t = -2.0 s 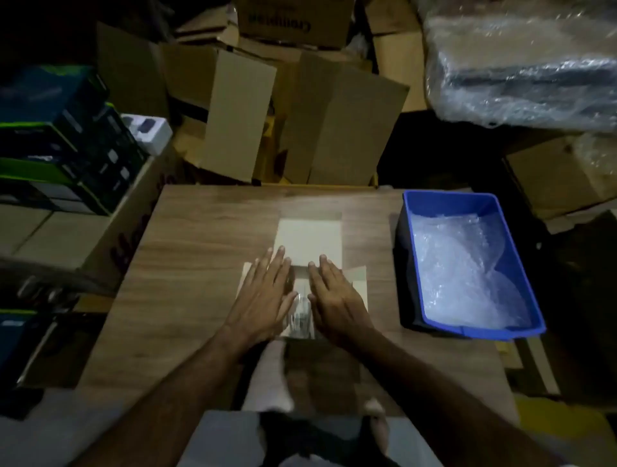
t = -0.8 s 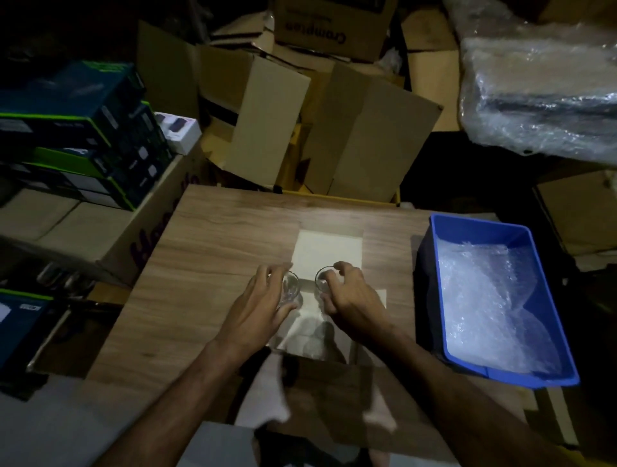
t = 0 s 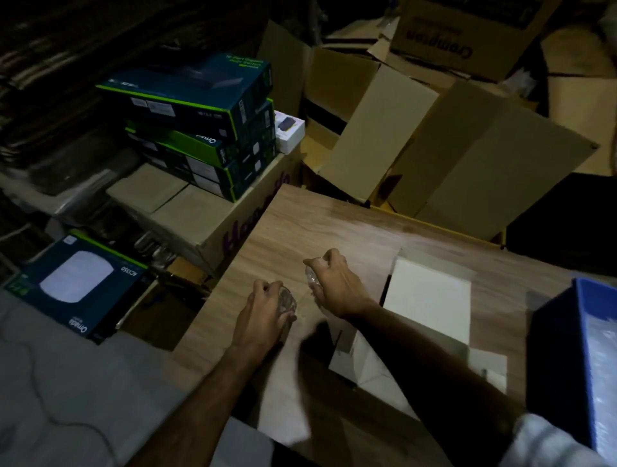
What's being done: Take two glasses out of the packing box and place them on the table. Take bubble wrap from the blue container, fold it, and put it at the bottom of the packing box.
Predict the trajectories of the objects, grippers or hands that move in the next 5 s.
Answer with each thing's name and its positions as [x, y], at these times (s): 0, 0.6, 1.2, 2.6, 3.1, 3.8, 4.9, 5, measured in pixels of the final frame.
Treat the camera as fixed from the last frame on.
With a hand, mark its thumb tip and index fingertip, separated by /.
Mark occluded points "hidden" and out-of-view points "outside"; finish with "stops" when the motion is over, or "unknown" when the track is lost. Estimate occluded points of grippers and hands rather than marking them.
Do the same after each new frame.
bubble wrap sheet: [604, 385] [604, 385] [604, 385] [604, 385] outside outside [541, 314] [528, 320]
left hand: [294, 313]/[281, 281] [296, 298]/[277, 267] [469, 322]/[460, 275] outside outside outside [598, 367]/[568, 357] [530, 337]/[528, 343]
right hand: [311, 282]/[308, 257] [311, 281]/[313, 252] [495, 321]/[515, 285] outside outside outside [589, 302]/[604, 332] [588, 318]/[592, 325]

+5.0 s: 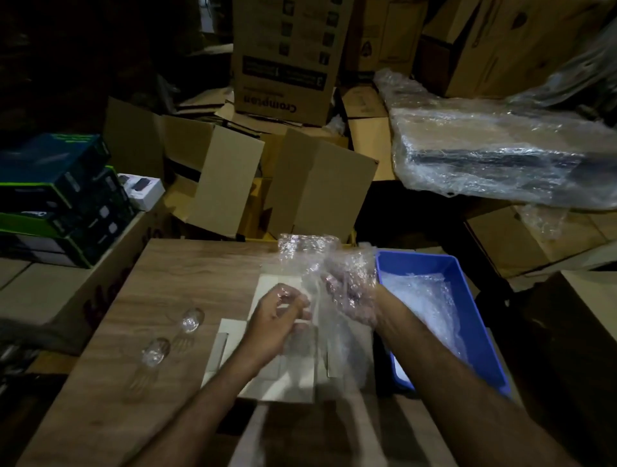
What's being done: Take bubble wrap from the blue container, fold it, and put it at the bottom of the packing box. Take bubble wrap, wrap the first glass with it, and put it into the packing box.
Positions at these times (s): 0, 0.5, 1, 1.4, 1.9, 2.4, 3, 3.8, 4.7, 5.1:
bubble wrap sheet: [328, 289] [275, 314] [267, 330] [260, 353] [279, 331] [275, 337] [273, 334] [277, 363] [294, 362] [277, 359]
left hand: [304, 297]/[305, 302] [239, 281]/[232, 272] [215, 302]/[213, 288] [220, 319]/[228, 302] [224, 347]/[219, 338] [263, 314]/[264, 312] [259, 342]/[261, 323] [262, 347]/[263, 338] [290, 366]/[287, 329] [384, 337]/[379, 305]
right hand: [338, 273]/[332, 276] [309, 307]/[325, 288] [325, 327]/[336, 295] [298, 358]/[316, 320] [325, 320]/[334, 326] [345, 287]/[300, 303] [283, 337]/[284, 329] [290, 349]/[293, 332] [305, 365]/[308, 331] [404, 345]/[415, 317]

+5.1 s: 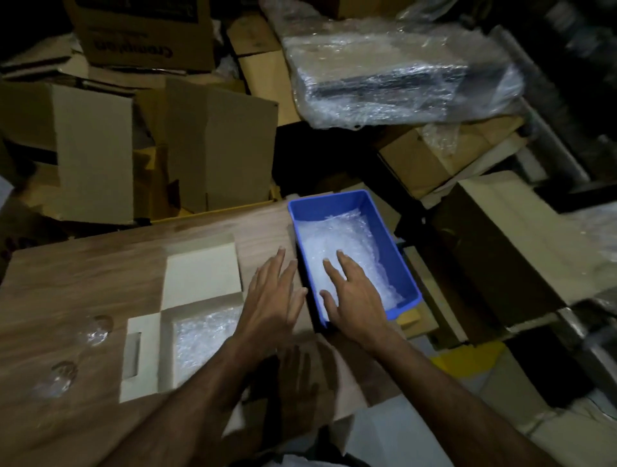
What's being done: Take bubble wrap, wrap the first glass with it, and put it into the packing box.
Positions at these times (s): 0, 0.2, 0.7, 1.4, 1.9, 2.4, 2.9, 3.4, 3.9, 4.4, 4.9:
bubble wrap sheet: [342, 255] [342, 255] [342, 261] [359, 268] [333, 267] [256, 316] [214, 332] [185, 331] [171, 342] [191, 343] [202, 341]
left hand: [302, 288]/[292, 257] [330, 277]/[317, 246] [325, 280]/[318, 248] [352, 270]/[339, 239] [302, 249]/[303, 239] [214, 265]/[200, 265] [179, 330]/[168, 297] [155, 326]/[153, 309] [142, 326]/[143, 311] [176, 363]/[158, 310] [186, 362]/[172, 328]
right hand: [324, 290]/[330, 260] [350, 304]/[355, 267] [362, 285]/[357, 283] [373, 266]/[371, 263] [356, 324]/[344, 253] [285, 254]/[283, 257] [253, 306]/[252, 274] [226, 277]/[228, 275] [225, 313]/[218, 290] [230, 347]/[227, 304] [247, 336]/[242, 317]

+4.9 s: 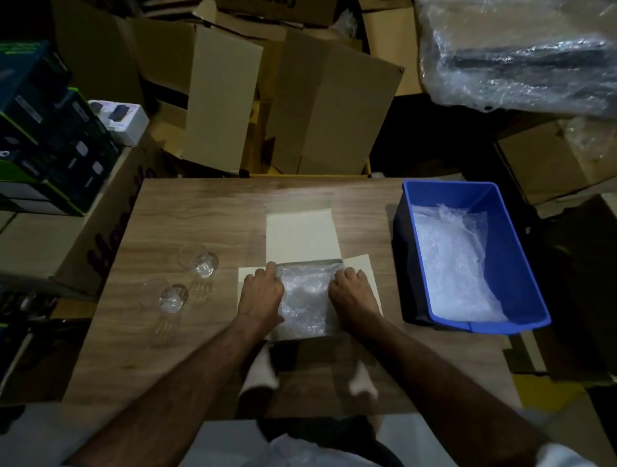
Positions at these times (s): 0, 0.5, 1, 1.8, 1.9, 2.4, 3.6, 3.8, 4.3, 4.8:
bubble wrap sheet: [307, 301] [304, 303] [305, 302] [324, 302] [330, 301] stops
bubble wrap sheet: [456, 265] [456, 265] [456, 265] [456, 265] [456, 265] [456, 265] [476, 263] [479, 268] [481, 246] [421, 221]
left hand: [285, 315]/[275, 281] [283, 312]/[278, 280] [284, 324]/[292, 280] [307, 312]/[306, 275] [327, 299]/[324, 265] [462, 269]/[449, 233] [457, 295]/[460, 240] [469, 269]/[478, 239] [474, 251]/[479, 239] [435, 197]/[403, 188]
right hand: [344, 308]/[339, 288] [324, 317]/[338, 296] [319, 315]/[320, 286] [339, 302]/[338, 265] [357, 295]/[361, 256] [453, 310]/[461, 267] [502, 273]/[501, 272] [509, 277]/[506, 271] [502, 308]/[523, 242] [489, 230]/[478, 237]

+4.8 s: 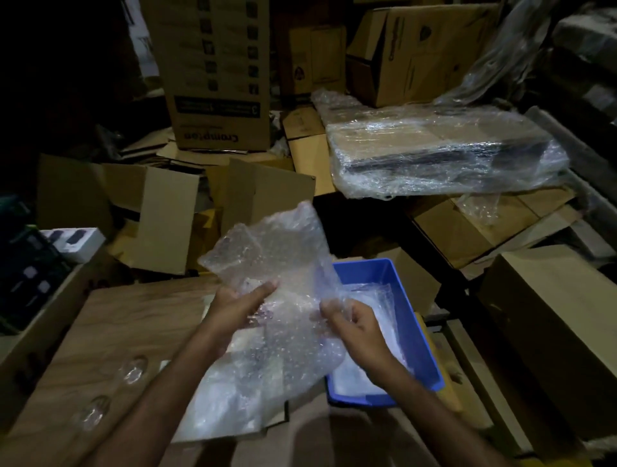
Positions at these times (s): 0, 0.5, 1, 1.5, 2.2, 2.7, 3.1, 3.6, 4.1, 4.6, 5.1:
bubble wrap sheet: [280, 303] [241, 358] [225, 358] [210, 378] [188, 392] [195, 388] [191, 385] [179, 396] [144, 411] [118, 401] [130, 354]
left hand: [278, 284]/[267, 278] [205, 325]/[199, 298] [193, 358]/[185, 356] [170, 367]/[170, 351] [164, 378]/[161, 342] [160, 378]/[166, 380] [164, 434]/[170, 394] [147, 400]/[157, 383] [122, 417]/[117, 389] [87, 403]/[96, 396] [115, 389]/[114, 346]
right hand: [323, 305]/[317, 312] [290, 321]/[303, 298] [262, 350]/[269, 344] [238, 367]/[238, 346] [210, 389]/[244, 316] [218, 356]/[222, 352] [204, 379]/[206, 365] [193, 384]/[191, 368] [142, 411]/[157, 377] [140, 389]/[124, 392] [132, 352]/[138, 337]

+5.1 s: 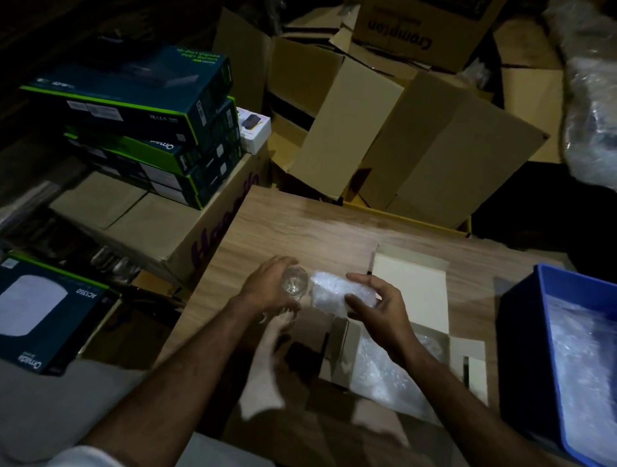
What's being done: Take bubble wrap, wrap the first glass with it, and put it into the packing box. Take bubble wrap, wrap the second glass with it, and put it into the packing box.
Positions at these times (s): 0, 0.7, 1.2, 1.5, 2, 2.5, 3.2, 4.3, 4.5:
clear drinking glass: [294, 282] [330, 286] [388, 325] [400, 330] [412, 351] [412, 359] [402, 368] hidden hidden
bubble wrap sheet: [337, 293] [349, 290] [408, 323] [417, 334] [428, 353] [424, 357] [413, 363] hidden hidden
left hand: [300, 312]/[297, 264] [341, 308]/[340, 271] [405, 358]/[399, 315] [424, 369]/[412, 322] [433, 383]/[420, 339] [430, 380]/[413, 343] [371, 389]/[373, 327] [597, 405]/[578, 356] [575, 387]/[577, 343]
right hand: [346, 294]/[348, 278] [364, 299]/[353, 288] [422, 322]/[411, 303] [439, 342]/[424, 334] [448, 363]/[432, 347] [443, 358]/[441, 360] [413, 373]/[417, 346] [590, 433]/[616, 380] [577, 419]/[568, 374]

